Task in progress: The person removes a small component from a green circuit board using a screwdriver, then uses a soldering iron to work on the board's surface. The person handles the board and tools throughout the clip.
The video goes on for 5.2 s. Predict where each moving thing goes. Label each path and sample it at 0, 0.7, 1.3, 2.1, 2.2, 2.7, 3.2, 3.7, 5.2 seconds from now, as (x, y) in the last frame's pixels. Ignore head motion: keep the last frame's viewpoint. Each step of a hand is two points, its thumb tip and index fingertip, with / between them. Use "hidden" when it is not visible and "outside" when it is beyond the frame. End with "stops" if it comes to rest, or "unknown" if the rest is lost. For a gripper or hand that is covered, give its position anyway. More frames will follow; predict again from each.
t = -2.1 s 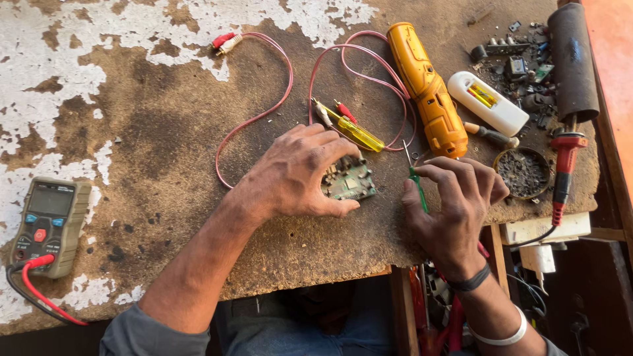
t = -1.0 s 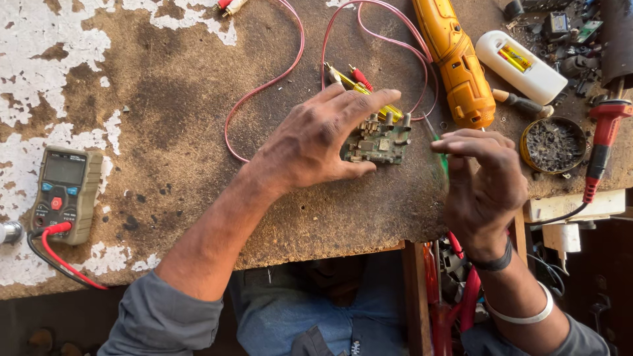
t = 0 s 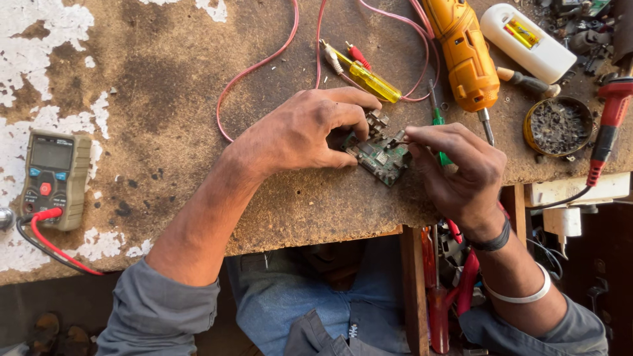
thin metal pick tool: (402, 142) (396, 140) hidden hidden hidden hidden hidden (391, 155) hidden
left hand: (355, 163)/(359, 140) (352, 167)/(391, 92) (364, 175)/(398, 119) (363, 174)/(397, 119) (363, 174)/(398, 119) (362, 177)/(398, 120) (362, 179)/(399, 121) (365, 179)/(390, 118) (373, 181)/(394, 123)
right hand: (411, 145)/(413, 131) (409, 146)/(406, 133) (392, 164)/(382, 154) (386, 172)/(378, 161) (389, 168)/(380, 158) (385, 175)/(378, 163) (385, 174)/(378, 164) (402, 160)/(400, 150) (396, 165)/(387, 153)

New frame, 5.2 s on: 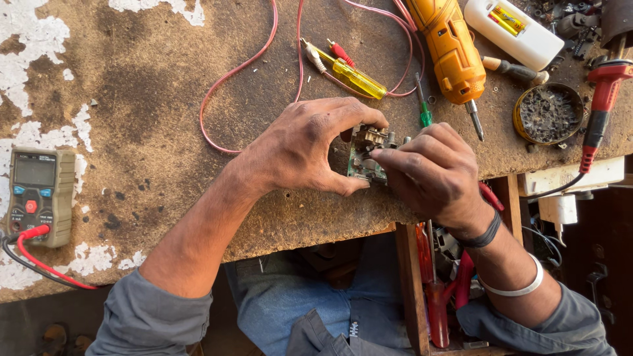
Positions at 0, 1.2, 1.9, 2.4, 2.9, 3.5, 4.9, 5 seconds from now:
right hand: (387, 165)/(376, 154) (384, 176)/(378, 166) (384, 175)/(378, 161) (390, 176)/(389, 166) (391, 171)/(388, 159) (393, 163)/(391, 156) (387, 164)/(387, 153) (381, 172)/(382, 162)

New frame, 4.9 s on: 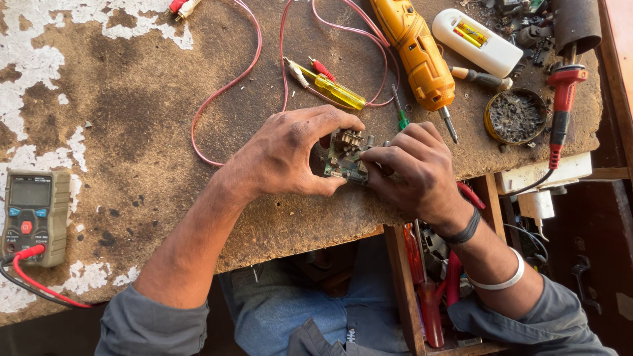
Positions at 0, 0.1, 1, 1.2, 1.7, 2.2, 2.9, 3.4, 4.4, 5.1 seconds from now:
green circuit board: (348, 156) (349, 156) (352, 161) (352, 161) (352, 162) (354, 164) (355, 165) (342, 166) (345, 169) (337, 146)
thin metal pick tool: hidden hidden hidden hidden hidden hidden hidden (375, 142) hidden (359, 146)
left hand: (341, 184)/(358, 125) (341, 184)/(358, 125) (347, 192)/(367, 132) (349, 194)/(368, 135) (347, 194)/(368, 136) (348, 194)/(371, 137) (347, 193)/(372, 135) (316, 155)/(354, 109) (337, 147)/(363, 132) (329, 139)/(353, 114)
right hand: (370, 168)/(369, 157) (365, 176)/(364, 166) (370, 171)/(367, 160) (363, 175)/(362, 166) (368, 176)/(364, 167) (374, 176)/(374, 169) (378, 164)/(377, 164) (388, 147)/(388, 135) (365, 169)/(367, 158) (377, 156)/(369, 147)

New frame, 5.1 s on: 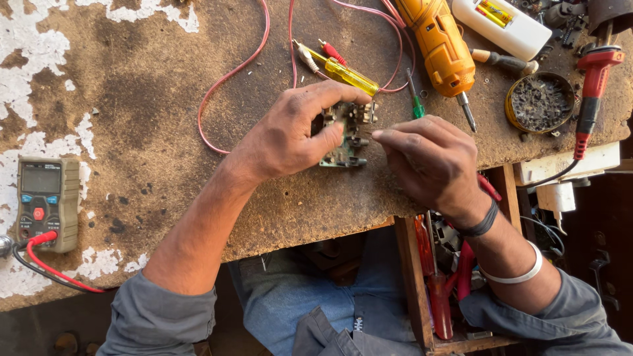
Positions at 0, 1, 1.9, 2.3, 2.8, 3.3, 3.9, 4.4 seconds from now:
green circuit board: (345, 133) (338, 108) (349, 132) (357, 143) (347, 133) (345, 135) (347, 129) (366, 147)
left hand: (337, 126)/(362, 99) (346, 118)/(333, 48) (281, 51)/(285, 75) (288, 51)/(285, 77) (295, 53)/(292, 74) (298, 57)/(297, 74) (340, 103)/(343, 108) (317, 77)/(340, 67)
right hand: (388, 144)/(378, 134) (385, 139)/(380, 126) (366, 142)/(372, 136) (365, 143)/(380, 143) (368, 147)/(376, 141) (368, 150)/(380, 153) (357, 165)/(403, 90) (374, 168)/(392, 141)

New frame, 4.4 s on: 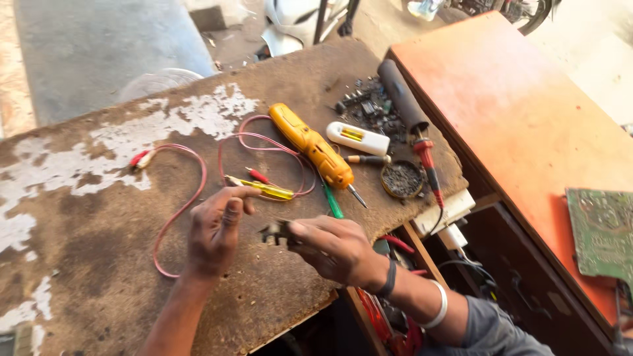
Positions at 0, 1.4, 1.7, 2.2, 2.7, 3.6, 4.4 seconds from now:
green circuit board: (280, 233) (274, 239) (276, 235) (288, 233) (276, 219) (277, 227) (298, 223)
left hand: (239, 199)/(257, 190) (242, 202)/(260, 201) (244, 206)/(258, 203) (272, 231)/(274, 222) (265, 222)/(262, 233) (251, 200)/(255, 199) (253, 203)/(252, 204)
right hand: (293, 248)/(290, 224) (292, 254)/(273, 237) (291, 254)/(275, 240) (300, 240)/(296, 191) (298, 227)/(295, 194) (291, 251)/(280, 207) (302, 227)/(295, 215)

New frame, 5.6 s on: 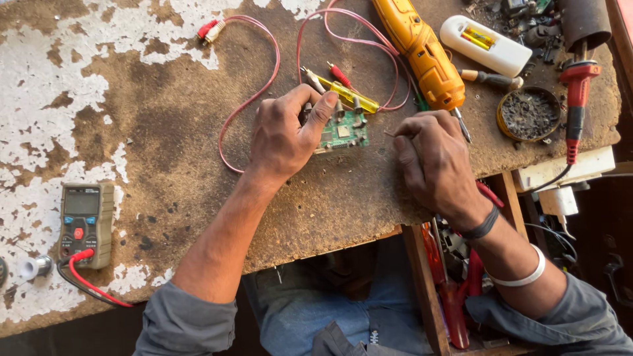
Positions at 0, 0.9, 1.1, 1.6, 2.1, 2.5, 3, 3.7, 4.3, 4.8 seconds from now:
green circuit board: (338, 130) (344, 136) (345, 136) (346, 137) (345, 137) (346, 135) stops
thin metal pick tool: (390, 134) hidden hidden (362, 149) (359, 151) hidden hidden hidden hidden hidden
right hand: (397, 139)/(400, 128) (373, 152)/(372, 140) (372, 156)/(370, 143) (372, 158)/(369, 146) (371, 157)/(372, 147) (367, 154)/(374, 149) (368, 156)/(375, 152) (366, 157)/(374, 154) (368, 153)/(378, 149) (369, 151)/(380, 148)

